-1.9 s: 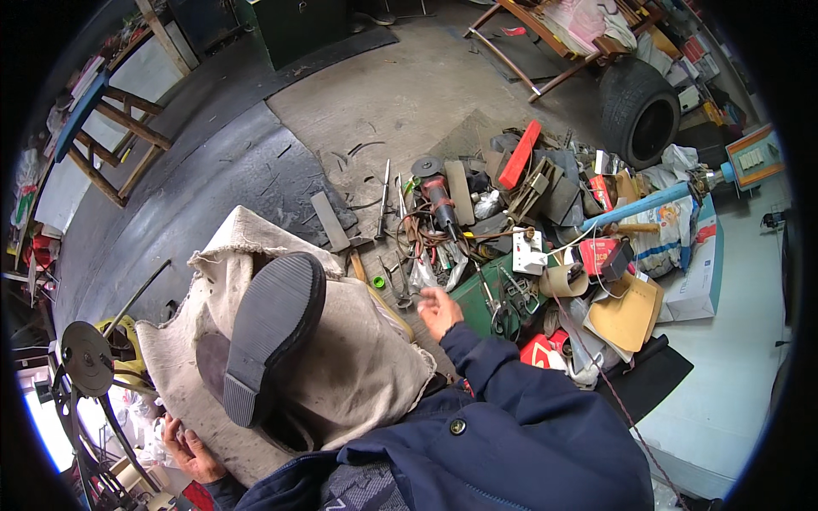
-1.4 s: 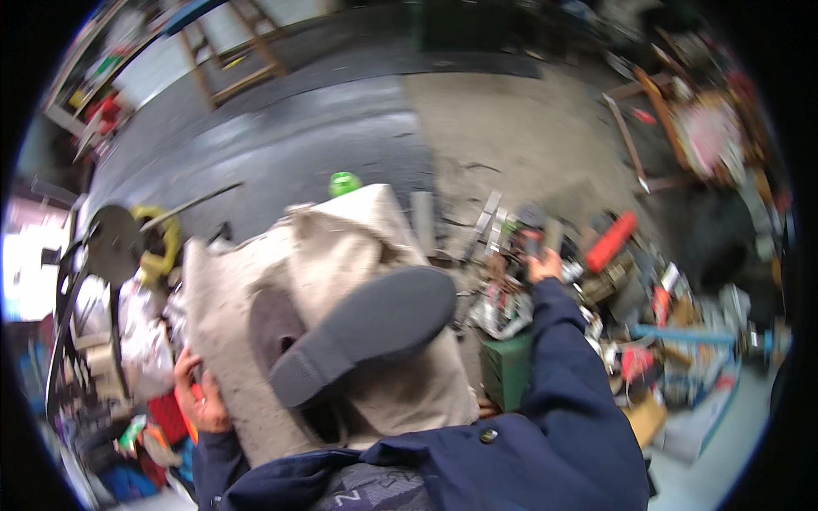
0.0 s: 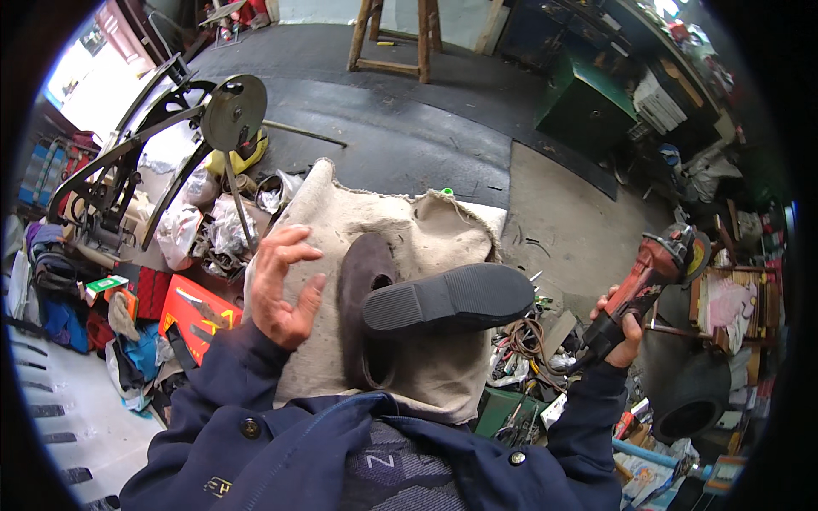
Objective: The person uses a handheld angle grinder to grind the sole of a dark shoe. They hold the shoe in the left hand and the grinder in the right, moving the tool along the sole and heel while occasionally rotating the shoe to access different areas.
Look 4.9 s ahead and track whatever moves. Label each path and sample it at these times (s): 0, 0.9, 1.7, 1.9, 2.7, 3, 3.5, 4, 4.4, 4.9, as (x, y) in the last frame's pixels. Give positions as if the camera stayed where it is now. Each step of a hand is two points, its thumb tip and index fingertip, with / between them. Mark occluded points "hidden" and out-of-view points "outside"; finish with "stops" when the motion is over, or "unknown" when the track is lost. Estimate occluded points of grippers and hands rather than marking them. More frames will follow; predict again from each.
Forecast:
red and grey angle grinder: (643, 287) (574, 328) (532, 342) (540, 349) (550, 346) (569, 353) (599, 386) (599, 371) (600, 369) (601, 378)
left hand: (318, 279)/(316, 257) (469, 435)/(494, 354) (446, 435)/(474, 374) (452, 439)/(477, 374) (468, 427)/(485, 376) (480, 436)/(486, 412) (496, 434)/(524, 420) (524, 429)/(522, 421) (526, 426)/(524, 417) (514, 434)/(525, 429)
right hand: (629, 319)/(622, 286) (523, 421)/(499, 340) (502, 398)/(504, 327) (513, 414)/(508, 345) (500, 380)/(513, 343) (522, 381)/(537, 340) (609, 375)/(606, 346) (609, 362)/(604, 343) (610, 358)/(605, 340) (603, 364)/(610, 347)

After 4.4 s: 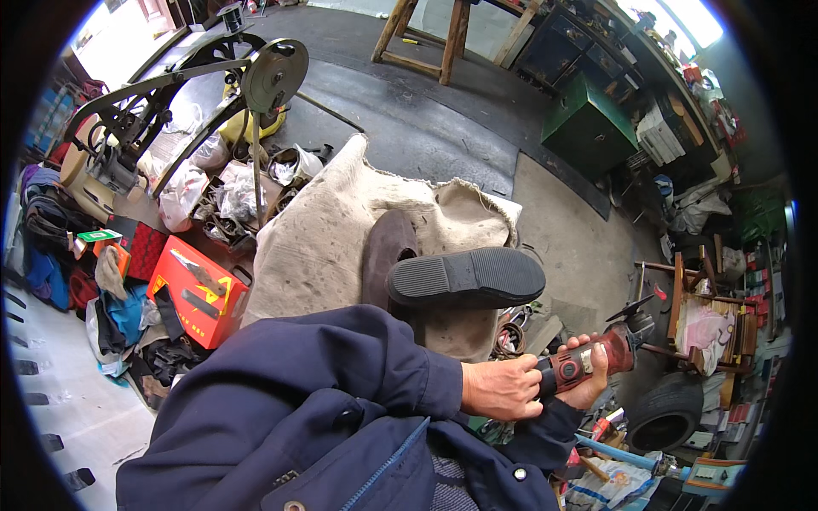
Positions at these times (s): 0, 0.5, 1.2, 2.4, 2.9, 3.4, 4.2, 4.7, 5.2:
dark shoe with black rubber sole: (465, 278) (465, 278) (479, 303) (457, 271) (456, 280) stops
red and grey angle grinder: (593, 358) (594, 364) (591, 378) (576, 347) (547, 336) (529, 329) (530, 319) (537, 306) (541, 319)
left hand: (522, 409)/(521, 399) (514, 413)/(525, 408) (448, 315)/(442, 288) (471, 250)/(479, 252) (455, 242)/(472, 248) (457, 245)/(474, 254) (464, 252)/(481, 256) stops
right hand: (601, 350)/(596, 334) (594, 355)/(600, 341) (583, 372)/(598, 358) (543, 360)/(562, 342) (525, 374)/(531, 341) (523, 375)/(530, 321) (531, 360)/(540, 319) (538, 348)/(546, 309) (543, 362)/(549, 315)

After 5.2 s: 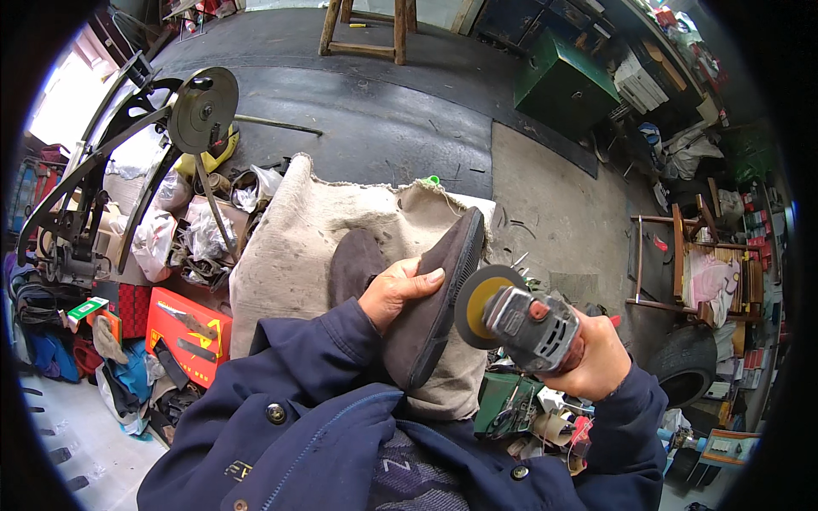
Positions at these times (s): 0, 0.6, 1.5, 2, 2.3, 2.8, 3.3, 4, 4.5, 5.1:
red and grey angle grinder: (532, 330) (533, 316) (530, 317) (528, 330) (530, 319) (536, 318) (522, 337) (533, 296) (519, 335) (534, 293)
right hand: (538, 375)/(541, 324) (540, 362)/(542, 313) (539, 363)/(544, 316) (538, 375)/(546, 330) (539, 364)/(547, 315) (539, 368)/(546, 320) (535, 378)/(541, 334) (542, 345)/(548, 303) (535, 378)/(540, 332) (548, 344)/(547, 299)

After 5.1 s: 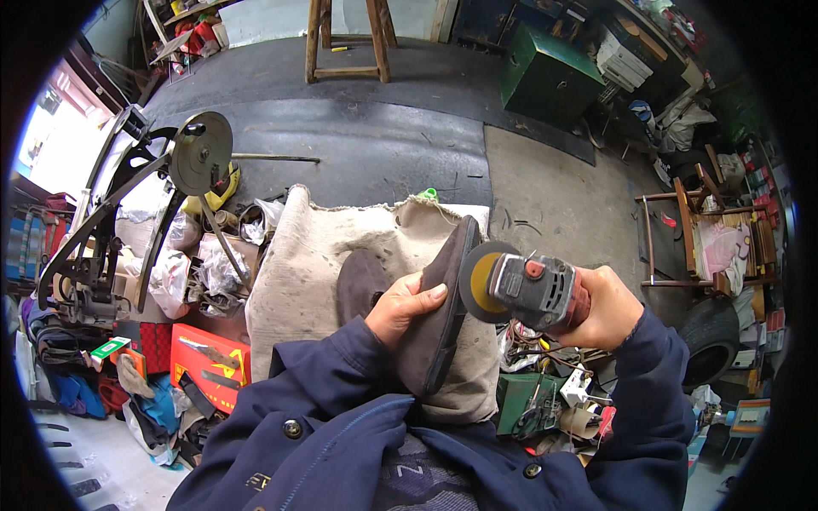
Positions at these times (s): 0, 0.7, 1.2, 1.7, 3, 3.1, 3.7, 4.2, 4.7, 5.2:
red and grey angle grinder: (536, 290) (533, 304) (541, 303) (523, 339) (538, 304) (532, 323) (528, 293) (521, 330) (530, 287) (523, 315)
right hand: (555, 339)/(549, 294) (551, 350)/(547, 304) (559, 350)/(552, 308) (545, 374)/(546, 324) (557, 349)/(551, 303) (552, 364)/(551, 320) (548, 339)/(545, 295) (545, 368)/(544, 324) (549, 335)/(543, 297) (548, 359)/(541, 315)

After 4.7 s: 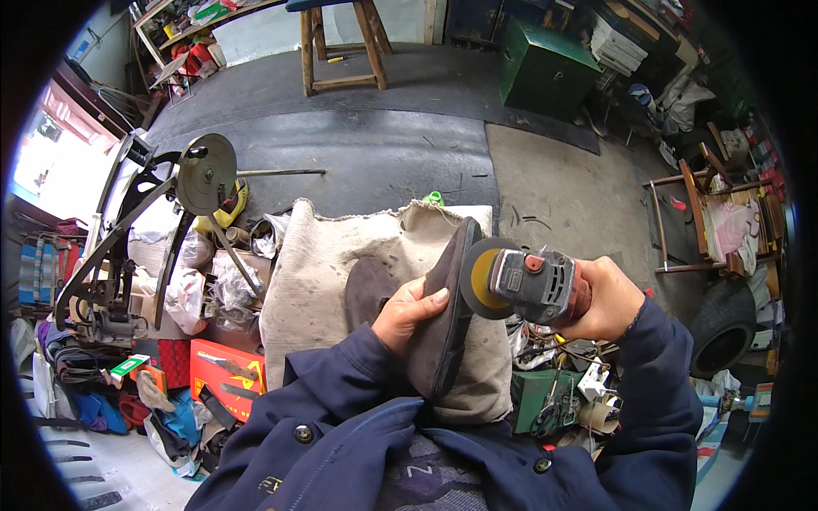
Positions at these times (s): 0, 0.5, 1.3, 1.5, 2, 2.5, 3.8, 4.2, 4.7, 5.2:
red and grey angle grinder: (536, 284) (530, 312) (545, 283) (533, 298) (542, 250) (535, 280) (539, 246) (537, 275) (544, 249) (534, 304)
right hand: (557, 331)/(549, 292) (557, 355)/(548, 311) (560, 336)/(551, 296) (555, 343)/(548, 303) (557, 300)/(550, 269) (558, 329)/(549, 296) (559, 296)/(551, 267) (560, 322)/(550, 290) (559, 299)/(549, 268) (557, 348)/(549, 307)

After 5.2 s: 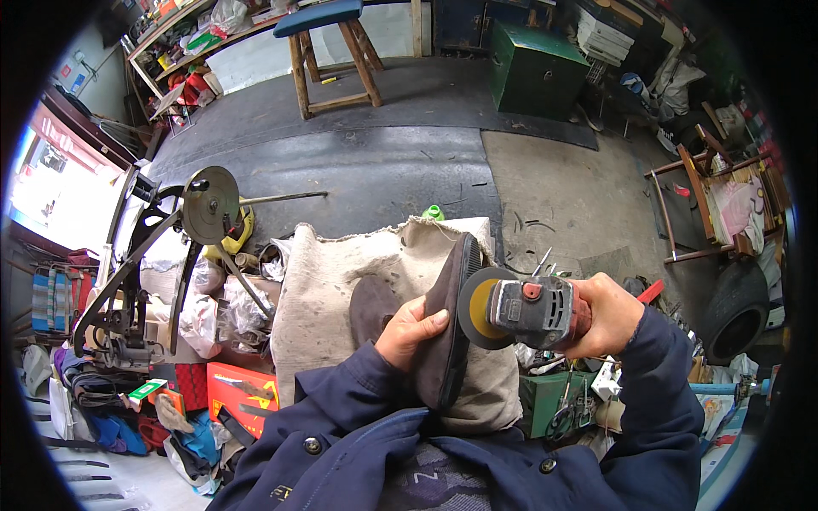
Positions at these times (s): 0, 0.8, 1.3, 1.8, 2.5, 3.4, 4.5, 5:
red and grey angle grinder: (533, 310) (541, 281) (535, 258) (532, 287) (539, 262) (541, 261) (537, 259) (533, 279)
right hand: (559, 352)/(549, 312) (561, 329)/(551, 297) (558, 308)/(543, 276) (556, 331)/(545, 301) (559, 313)/(544, 281) (559, 312)/(542, 276) (554, 308)/(543, 279) (557, 323)/(545, 291)

